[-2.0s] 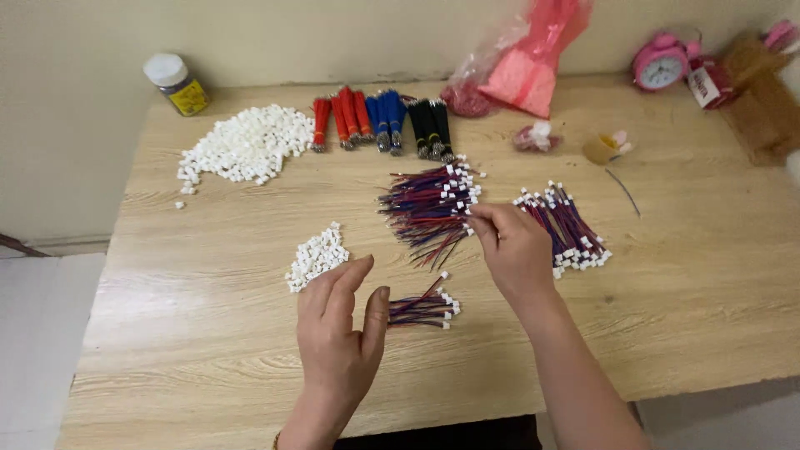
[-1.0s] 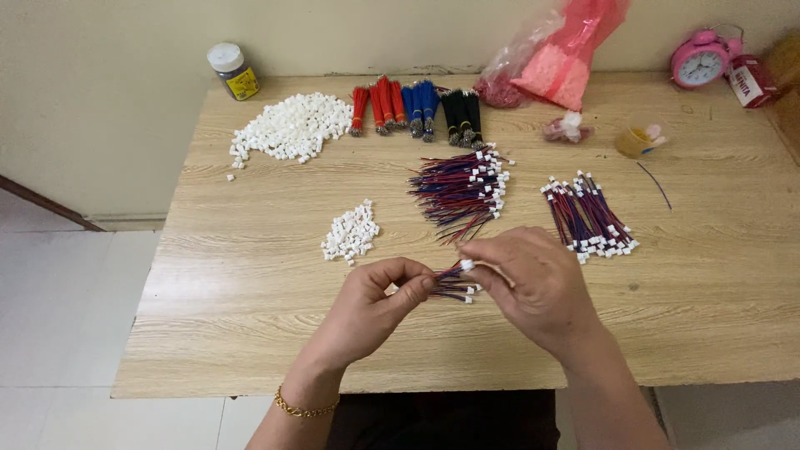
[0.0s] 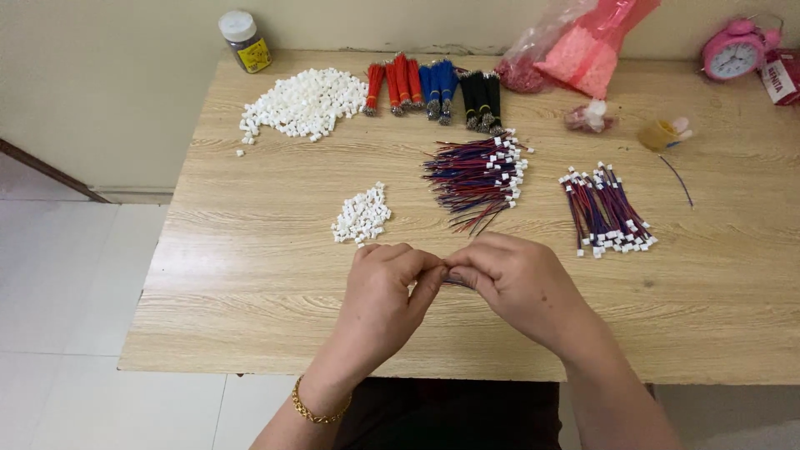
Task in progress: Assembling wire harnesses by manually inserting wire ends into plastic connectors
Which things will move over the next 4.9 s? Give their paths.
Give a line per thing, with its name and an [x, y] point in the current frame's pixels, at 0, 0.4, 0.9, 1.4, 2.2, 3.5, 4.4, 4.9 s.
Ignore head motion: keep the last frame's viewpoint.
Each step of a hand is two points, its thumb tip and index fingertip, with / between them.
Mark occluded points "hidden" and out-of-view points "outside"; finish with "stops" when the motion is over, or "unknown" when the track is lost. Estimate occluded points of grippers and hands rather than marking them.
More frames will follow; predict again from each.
red and blue wire pair with white plug: [450, 266] [449, 258] [450, 259] [446, 258] [443, 258] [442, 264] [455, 243] [465, 248]
left hand: [442, 271]/[443, 273] [408, 245]/[424, 252] [436, 260]/[437, 259] [432, 258]/[434, 255] [425, 253]/[433, 251] [427, 260]/[431, 259] [361, 246]/[353, 248] [375, 253]/[377, 242]
right hand: [452, 268]/[448, 268] [458, 258]/[453, 262] [458, 260]/[451, 263] [453, 259]/[442, 253] [450, 260]/[449, 264] [444, 269]/[445, 271] [447, 248]/[446, 249] [454, 251]/[452, 254]

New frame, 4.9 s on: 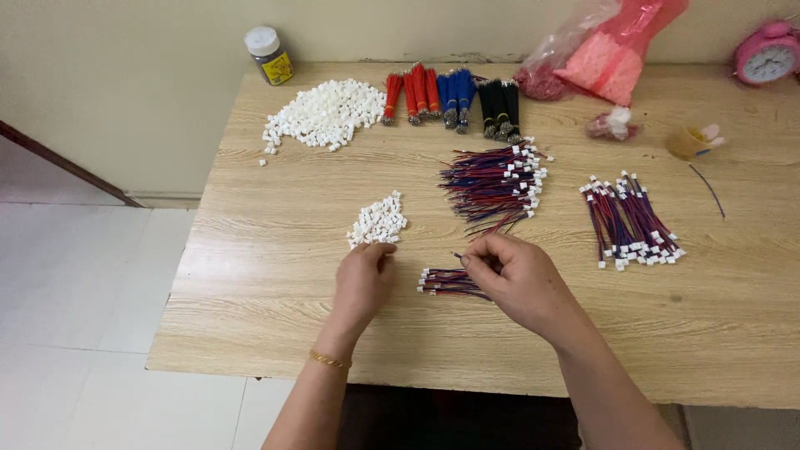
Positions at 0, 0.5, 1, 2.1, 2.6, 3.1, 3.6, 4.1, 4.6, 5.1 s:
red and blue wire pair with white plug: [480, 261] [472, 270] [472, 273] [481, 280] [481, 280] [479, 280] [474, 279] stops
left hand: [391, 262]/[393, 251] [446, 269]/[449, 257] [432, 264]/[437, 254] [439, 271]/[449, 260] [438, 271]/[447, 264] [439, 270]/[448, 264] [445, 277]/[452, 270] [430, 264]/[439, 259] stops
right hand: [468, 264]/[467, 266] [465, 272]/[468, 276] [465, 274]/[469, 282] [466, 276]/[471, 281] [466, 278]/[469, 283] [464, 276]/[467, 279] [461, 280]/[464, 288] [453, 276]/[446, 274] [454, 271]/[460, 273] [461, 271]/[467, 277]

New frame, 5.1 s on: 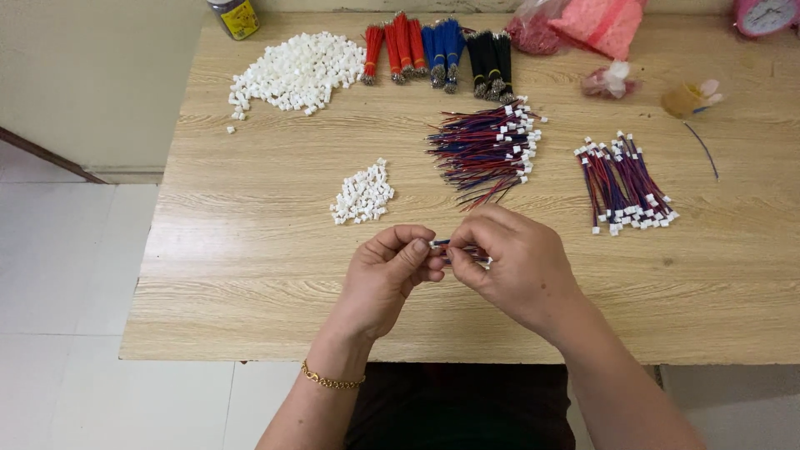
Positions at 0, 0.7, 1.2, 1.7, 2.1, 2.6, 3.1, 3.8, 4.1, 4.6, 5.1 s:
red and blue wire pair with white plug: hidden [495, 190] [495, 188] [485, 153] [454, 222] [467, 224] [445, 241] [446, 237] [452, 235] [451, 233] [445, 236]
left hand: [424, 241]/[432, 235] [424, 247]/[427, 242] [418, 248]/[422, 243] [415, 220]/[410, 195] [465, 232]/[470, 204] [417, 238]/[425, 239] [435, 246]/[438, 247] [432, 238]/[434, 233] [434, 236]/[436, 236] [427, 234]/[431, 229] [422, 237]/[427, 231]
right hand: [454, 246]/[461, 251] [511, 207]/[510, 198] [510, 177]/[521, 166] [504, 144]/[511, 131] [476, 226]/[486, 194] [514, 215]/[529, 180] [448, 242]/[446, 242] [451, 239]/[450, 247] [454, 237]/[454, 250] [456, 231]/[452, 237] [449, 234]/[436, 232]

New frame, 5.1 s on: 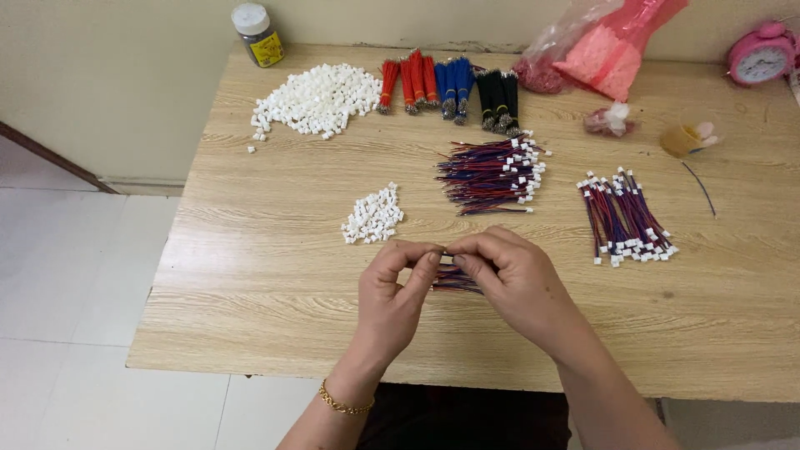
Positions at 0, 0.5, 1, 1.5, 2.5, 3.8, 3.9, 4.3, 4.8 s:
red and blue wire pair with white plug: [455, 255] [457, 253] [461, 255] [455, 257] [468, 248] [479, 277] [478, 277] [474, 276] [466, 276]
left hand: [433, 255]/[438, 250] [427, 248]/[440, 247] [429, 248]/[440, 248] [431, 252]/[437, 254] [368, 249]/[361, 251] [424, 254]/[435, 251] [422, 254]/[433, 251] [419, 257]/[430, 252] [430, 257]/[433, 253]
right hand: [459, 253]/[446, 251] [460, 255]/[459, 255] [461, 255]/[463, 260] [458, 257]/[459, 257] [458, 250]/[457, 251] [465, 271]/[468, 276] [464, 270]/[470, 276] [460, 268]/[466, 274] [451, 270]/[454, 278]

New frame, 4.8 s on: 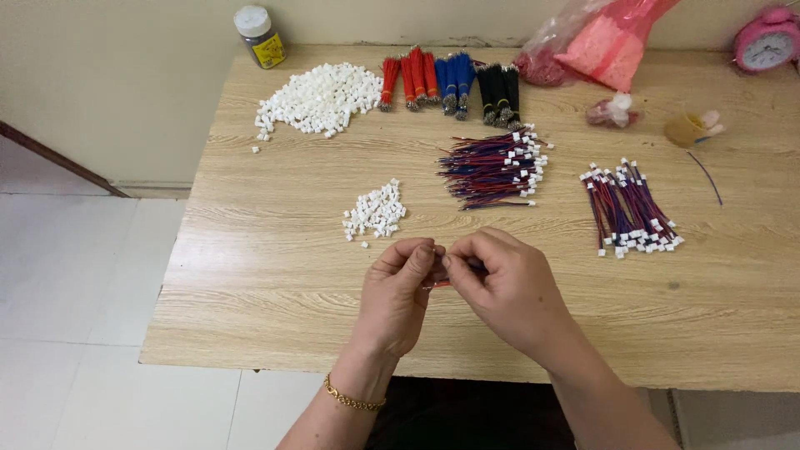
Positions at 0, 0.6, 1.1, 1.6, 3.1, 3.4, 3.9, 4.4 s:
red and blue wire pair with white plug: [496, 204] [496, 204] [496, 204] [496, 204] [488, 200] [493, 201] [479, 240] [476, 244]
left hand: [428, 246]/[431, 242] [416, 238]/[423, 232] [416, 239]/[422, 234] [417, 242]/[423, 236] [423, 252]/[427, 244] [444, 243]/[444, 225] [492, 250]/[491, 224] [465, 251]/[477, 247]
right hand: [447, 257]/[450, 264] [445, 260]/[441, 257] [449, 251]/[454, 256] [447, 250]/[451, 260] [518, 202]/[524, 193] [517, 211]/[521, 214] [501, 247]/[500, 228] [489, 248]/[478, 233]

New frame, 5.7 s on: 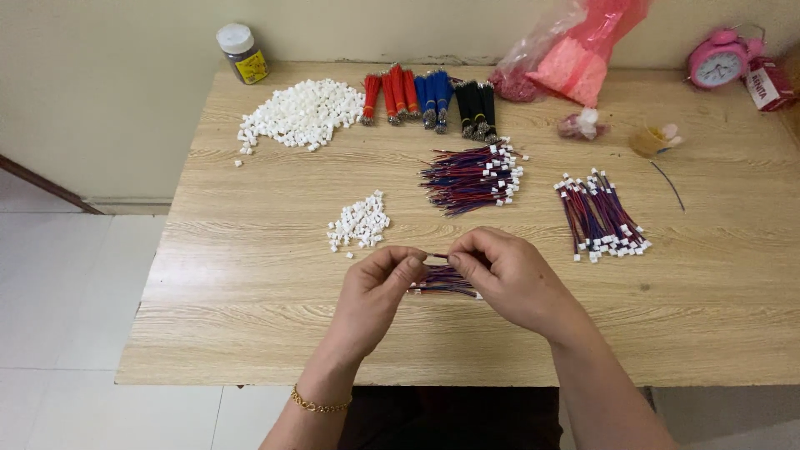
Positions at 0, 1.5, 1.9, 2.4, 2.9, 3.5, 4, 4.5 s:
red and blue wire pair with white plug: [442, 256] [442, 255] [442, 255] [443, 258] [442, 269] [439, 259] [447, 261] [457, 266]
small white plastic connector: [350, 255] [350, 255] [350, 255] [350, 255] [350, 255] [370, 249] [393, 243] [418, 253]
left hand: [417, 260]/[427, 258] [424, 251]/[431, 250] [422, 254]/[429, 249] [424, 253]/[432, 252] [429, 268]/[430, 265] [358, 261]/[349, 255] [388, 240]/[395, 238] [406, 244]/[421, 241]
right hand: [455, 257]/[452, 259] [445, 254]/[442, 256] [446, 258]/[443, 260] [443, 261]/[445, 260] [445, 271]/[447, 269] [428, 259]/[429, 258] [437, 261]/[437, 261] [446, 262]/[447, 267]

